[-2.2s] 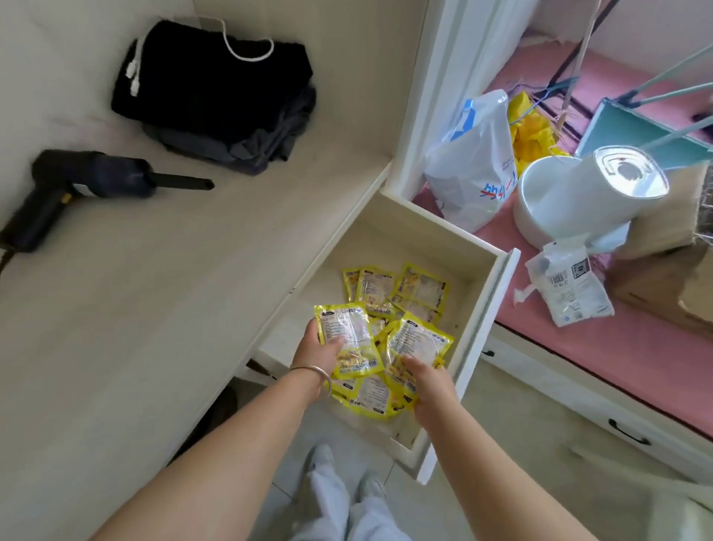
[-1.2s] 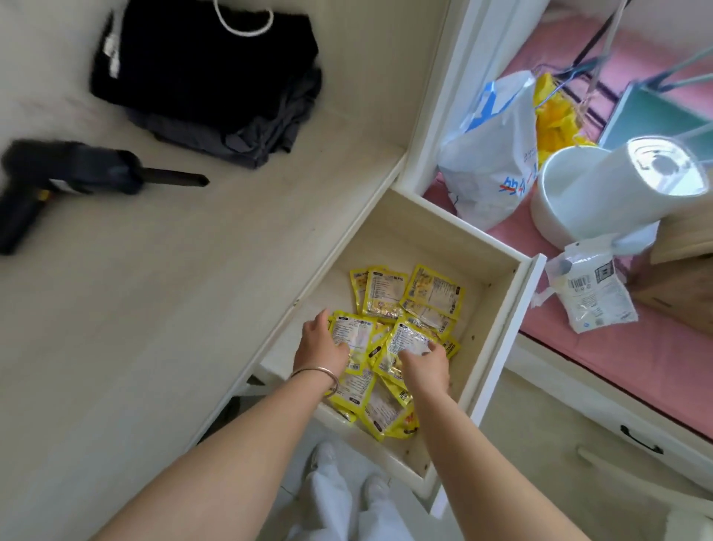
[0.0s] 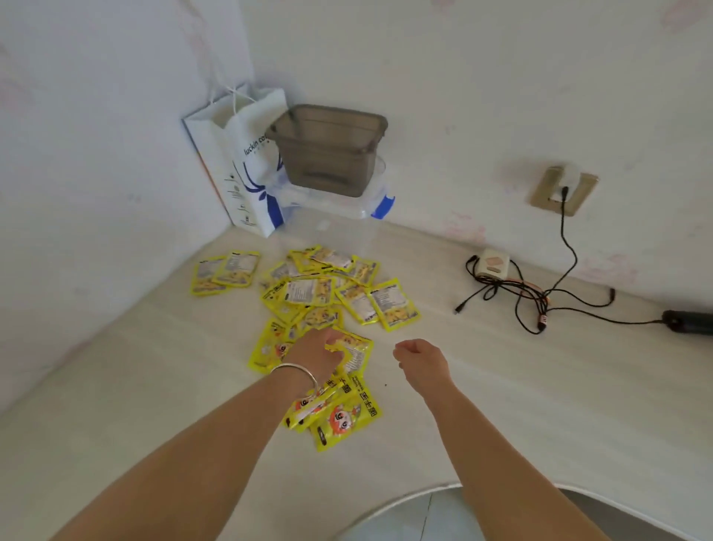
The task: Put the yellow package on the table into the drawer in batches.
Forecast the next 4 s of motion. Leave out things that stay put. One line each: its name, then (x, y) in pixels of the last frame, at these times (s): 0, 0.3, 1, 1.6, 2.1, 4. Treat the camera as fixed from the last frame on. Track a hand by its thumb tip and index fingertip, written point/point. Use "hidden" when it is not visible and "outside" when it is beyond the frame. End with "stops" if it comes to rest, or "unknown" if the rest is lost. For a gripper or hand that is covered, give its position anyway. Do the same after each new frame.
bunch of yellow hand warmer packets: (306, 291) (306, 291) (296, 292) (285, 286) (281, 282) outside
bunch of yellow hand warmer packets: (310, 260) (310, 260) (310, 260) (310, 260) (304, 257) outside
left hand: (340, 348)/(344, 335) (294, 326)/(295, 316) (285, 288)/(260, 300) (291, 288)/(288, 300) (283, 285)/(285, 295) outside
right hand: (396, 350)/(393, 350) (353, 324)/(351, 321) (309, 296)/(322, 281) (306, 279)/(308, 273) (305, 273)/(302, 251) outside

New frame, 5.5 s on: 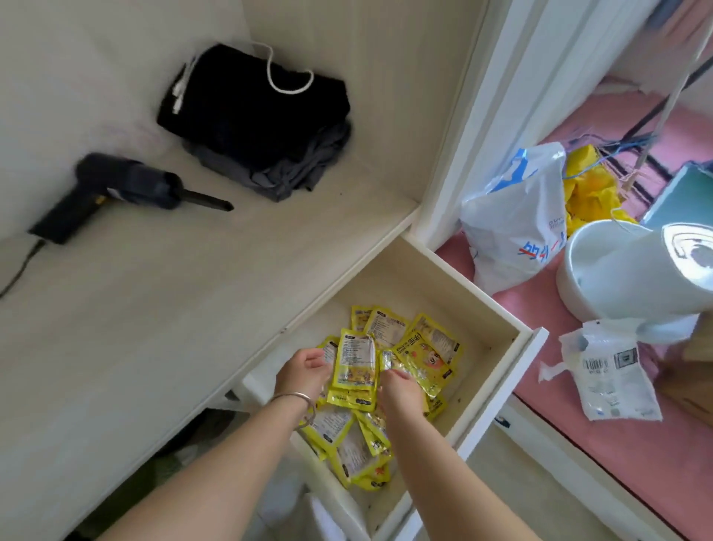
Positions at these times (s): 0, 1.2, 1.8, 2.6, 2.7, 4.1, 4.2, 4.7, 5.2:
bunch of yellow hand warmer packets: outside outside outside outside outside outside outside (256, 486) (332, 386)
yellow hand warmer packet: outside outside outside outside outside outside outside (322, 469) (386, 399)
left hand: (326, 367)/(325, 354) outside outside outside outside outside outside (272, 451)/(285, 450) (333, 379)/(325, 384)
right hand: (384, 379)/(381, 372) outside outside outside outside outside outside (318, 459)/(322, 450) (380, 401)/(385, 403)

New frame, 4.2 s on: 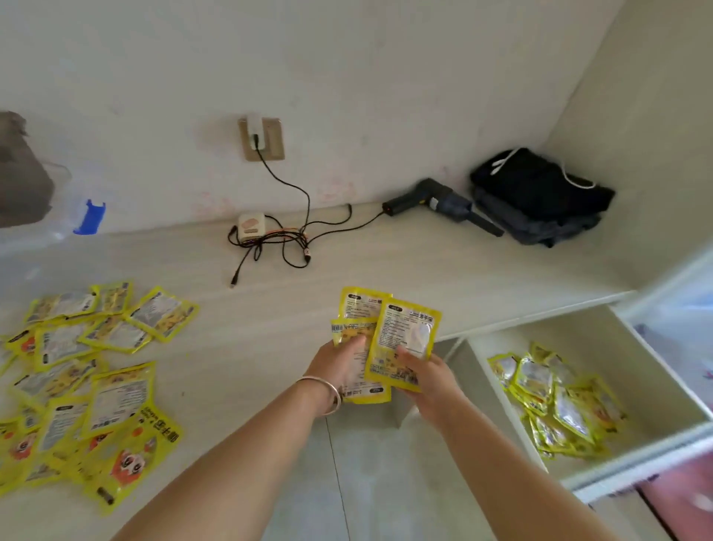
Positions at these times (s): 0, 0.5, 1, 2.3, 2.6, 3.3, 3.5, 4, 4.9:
bunch of yellow hand warmer packets: (363, 345) (553, 368) (537, 374) (555, 372) hidden hidden hidden hidden hidden
yellow hand warmer packet: (402, 342) (580, 387) (575, 407) (605, 396) hidden hidden hidden hidden hidden
bunch of yellow hand warmer packets: (61, 433) (61, 433) (61, 433) (61, 433) (61, 433) (61, 433) (61, 433) (64, 422) (75, 429)
bunch of yellow hand warmer packets: (126, 457) (126, 457) (126, 457) (126, 457) (126, 457) (126, 457) (128, 448) (127, 439) (119, 410)
left hand: (369, 335)/(374, 348) (546, 363)/(530, 378) (527, 376)/(510, 379) (456, 343)/(444, 325) (297, 368)/(282, 349) (95, 465)/(80, 445) (65, 457)/(47, 442) (106, 434)/(31, 434) (85, 441)/(67, 436)
right hand: (394, 351)/(391, 345) (562, 390)/(557, 391) (564, 409)/(562, 416) (496, 358)/(480, 341) (352, 364)/(337, 352) (132, 448)/(130, 409) (118, 470)/(103, 396) (116, 464)/(94, 378) (117, 427)/(125, 375)

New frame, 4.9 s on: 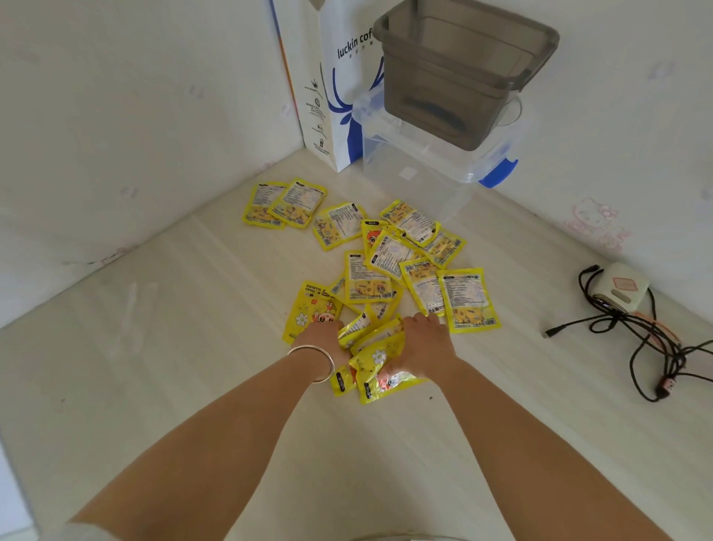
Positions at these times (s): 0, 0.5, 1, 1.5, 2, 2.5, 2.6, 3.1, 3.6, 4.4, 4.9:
bunch of yellow hand warmer packets: (352, 338) (394, 332) (631, 515) outside outside outside outside outside stops
bunch of yellow hand warmer packets: (384, 359) (453, 349) outside outside outside outside outside stops
left hand: (349, 353)/(341, 329) (405, 335)/(396, 334) outside outside outside outside outside outside outside (326, 337)/(318, 307) (320, 324)/(319, 287)
right hand: (374, 372)/(403, 326) (460, 340)/(447, 341) outside outside outside outside outside outside outside (375, 342)/(370, 336) (357, 315)/(356, 277)

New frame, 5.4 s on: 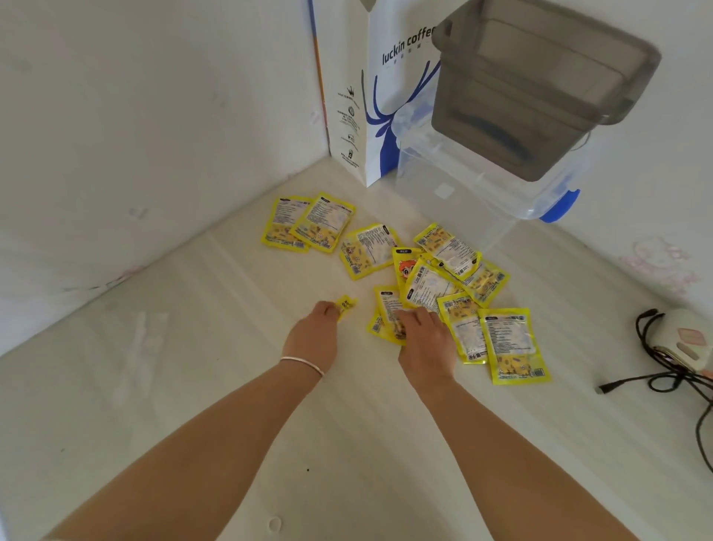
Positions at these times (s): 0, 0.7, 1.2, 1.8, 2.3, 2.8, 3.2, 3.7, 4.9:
yellow hand warmer packet: (332, 313) (429, 291) (440, 290) (479, 333) outside outside outside outside outside
bunch of yellow hand warmer packets: (396, 315) (487, 319) (487, 321) (544, 342) outside outside outside outside outside
left hand: (329, 320)/(335, 302) (428, 283)/(424, 282) (438, 279)/(424, 300) (488, 313)/(434, 280) outside outside outside outside outside
right hand: (411, 339)/(398, 307) (488, 318)/(485, 328) (486, 315)/(487, 319) (543, 354)/(542, 339) outside outside outside outside outside

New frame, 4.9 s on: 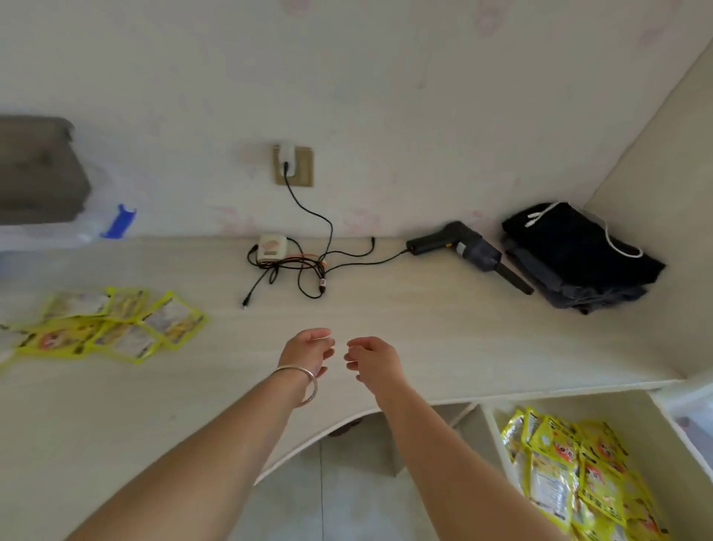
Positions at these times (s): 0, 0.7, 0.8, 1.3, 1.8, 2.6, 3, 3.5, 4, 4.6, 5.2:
yellow hand warmer packet: (126, 340) (126, 340) (126, 340) (115, 349) (69, 359) (24, 371) (59, 352) (180, 313) (378, 334) (563, 422) (553, 437)
yellow hand warmer packet: (173, 319) (173, 319) (173, 319) (149, 337) (70, 350) (31, 362) (67, 345) (188, 307) (389, 338) (587, 433) (571, 462)
bunch of yellow hand warmer packets: (96, 305) (96, 305) (96, 305) (96, 305) (96, 305) (84, 312) (128, 297) (243, 294) (428, 359) (631, 469) (611, 505)
left hand: (330, 338)/(332, 328) (156, 331)/(160, 324) (129, 344)/(132, 336) (97, 350)/(99, 360) (51, 337)/(54, 358) (5, 354)/(16, 370) (39, 340)/(47, 354) (181, 300)/(179, 305) (395, 330)/(386, 328) (601, 426)/(563, 408) (578, 450)/(545, 420)
right hand: (355, 351)/(346, 346) (207, 322)/(198, 322) (195, 322)/(189, 323) (136, 335)/(163, 310) (63, 329)/(69, 341) (107, 302)/(97, 297) (110, 300)/(125, 291) (236, 287)/(237, 292) (424, 350)/(420, 355) (638, 448)/(623, 472) (615, 493)/(610, 500)

